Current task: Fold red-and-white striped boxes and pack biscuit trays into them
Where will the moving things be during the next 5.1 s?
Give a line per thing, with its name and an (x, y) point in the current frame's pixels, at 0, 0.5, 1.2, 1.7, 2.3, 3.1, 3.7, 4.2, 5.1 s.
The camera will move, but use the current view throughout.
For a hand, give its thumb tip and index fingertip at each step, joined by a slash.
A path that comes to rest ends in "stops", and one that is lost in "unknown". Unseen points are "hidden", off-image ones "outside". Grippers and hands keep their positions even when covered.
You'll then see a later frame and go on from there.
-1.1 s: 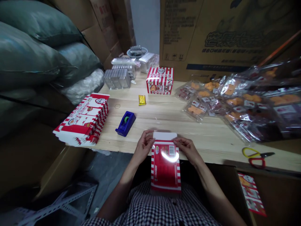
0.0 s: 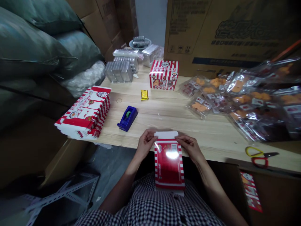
left hand: (158, 137)/(156, 132) (160, 137)/(163, 132) (165, 139)/(168, 134) (162, 138)/(170, 139) (164, 139)/(167, 138) (168, 137)/(164, 141) (170, 138)/(169, 140) (169, 138)/(169, 138) (158, 141)/(164, 138)

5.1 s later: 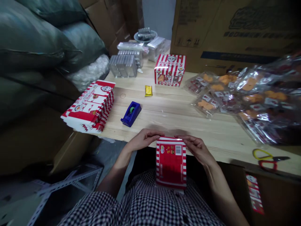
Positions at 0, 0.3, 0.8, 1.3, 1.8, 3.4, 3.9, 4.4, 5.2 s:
red-and-white striped flat box: (171, 163) (169, 163) (170, 166) (168, 166) (168, 167) (168, 156) (163, 153) (162, 135) (166, 135)
left hand: (161, 138)/(167, 136) (158, 138)/(161, 136) (158, 142)/(162, 141) (156, 142)/(161, 140) (158, 152)/(161, 142) (126, 116)/(126, 120) (122, 122)/(123, 124) (137, 131)/(138, 130) (165, 126)/(154, 114)
right hand: (184, 140)/(178, 137) (181, 140)/(177, 137) (183, 144)/(178, 140) (179, 143)/(176, 139) (179, 143)/(176, 141) (182, 134)/(178, 130) (180, 132)/(178, 126) (174, 137)/(169, 132) (175, 135)/(168, 125)

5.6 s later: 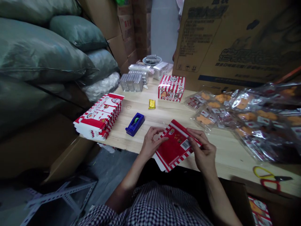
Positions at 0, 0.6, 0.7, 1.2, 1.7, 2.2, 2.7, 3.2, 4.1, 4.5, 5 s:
clear wrapped biscuit tray: (206, 119) (206, 119) (206, 119) (206, 119) (208, 118) (193, 117) (166, 134) (131, 134) (138, 144) stops
left hand: (167, 138)/(165, 131) (168, 139)/(168, 142) (168, 137)/(167, 140) (168, 137)/(169, 129) (164, 137)/(165, 125) (166, 132)/(167, 122) (158, 128)/(153, 114) (125, 139)/(122, 136) (135, 144)/(136, 139) (137, 146)/(139, 142) (133, 143)/(135, 139)
right hand: (190, 138)/(188, 131) (193, 151)/(193, 145) (189, 150)/(191, 144) (172, 153)/(175, 137) (204, 130)/(203, 128) (197, 121)/(196, 121) (184, 134)/(180, 129) (166, 158)/(165, 132) stops

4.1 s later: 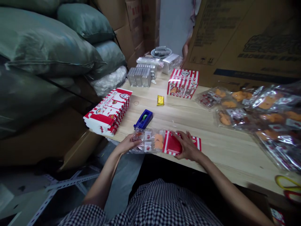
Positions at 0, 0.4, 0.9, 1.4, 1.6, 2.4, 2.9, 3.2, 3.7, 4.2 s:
red-and-white striped flat box: (180, 144) (180, 145) (182, 145) (182, 146) (182, 150) (180, 153) (178, 150) (181, 143) (193, 145) (193, 131)
clear wrapped biscuit tray: (147, 141) (148, 142) (147, 140) (143, 140) (144, 148) (150, 146) (155, 146) (164, 128) hidden hidden
left hand: (144, 142)/(144, 136) (146, 144)/(147, 140) (142, 141)/(143, 136) (136, 134)/(138, 127) (136, 141)/(140, 134) (143, 139)/(140, 138) (147, 145)/(147, 140) (164, 140)/(168, 132) (187, 143)/(189, 131) (178, 129)/(181, 121)
right hand: (177, 156)/(173, 132) (177, 157)/(173, 133) (177, 157)/(174, 133) (179, 157)/(175, 133) (181, 162)/(173, 138) (179, 165)/(171, 141) (175, 163)/(170, 139) (171, 152)/(185, 131) (202, 149)/(212, 131) (204, 131)/(204, 120)

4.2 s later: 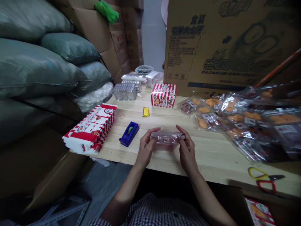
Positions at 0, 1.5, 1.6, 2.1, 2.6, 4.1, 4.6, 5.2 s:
red-and-white striped flat box: (167, 137) (167, 138) (167, 138) (165, 139) (166, 137) (168, 187) (168, 193) (168, 188)
left hand: (158, 138)/(160, 130) (158, 129)/(159, 128) (158, 129)/(158, 128) (157, 130)/(159, 127) (158, 128)/(160, 126) (159, 155)/(162, 150) (157, 159)/(162, 158) (162, 158)/(166, 157)
right hand: (179, 136)/(179, 127) (177, 132)/(179, 133) (178, 131)/(180, 134) (177, 132)/(177, 133) (182, 129)/(179, 128) (178, 157)/(174, 152) (178, 163)/(175, 161) (174, 158)/(172, 157)

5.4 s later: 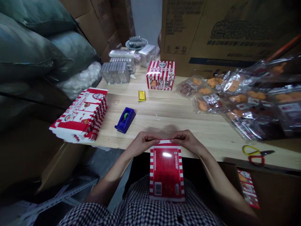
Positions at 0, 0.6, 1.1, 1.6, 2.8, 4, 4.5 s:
red-and-white striped flat box: (166, 171) (166, 172) (166, 172) (165, 172) (162, 159) (161, 155) (165, 134)
left hand: (160, 142)/(163, 140) (161, 141)/(164, 141) (158, 145)/(161, 146) (158, 152)/(160, 148) (152, 143)/(155, 138) (117, 130)/(118, 133) (144, 137)/(145, 135)
right hand: (171, 141)/(169, 141) (170, 142)/(170, 142) (177, 148)/(169, 141) (176, 149)/(168, 142) (168, 142)/(166, 137) (172, 141)/(170, 134) (175, 141)/(171, 134)

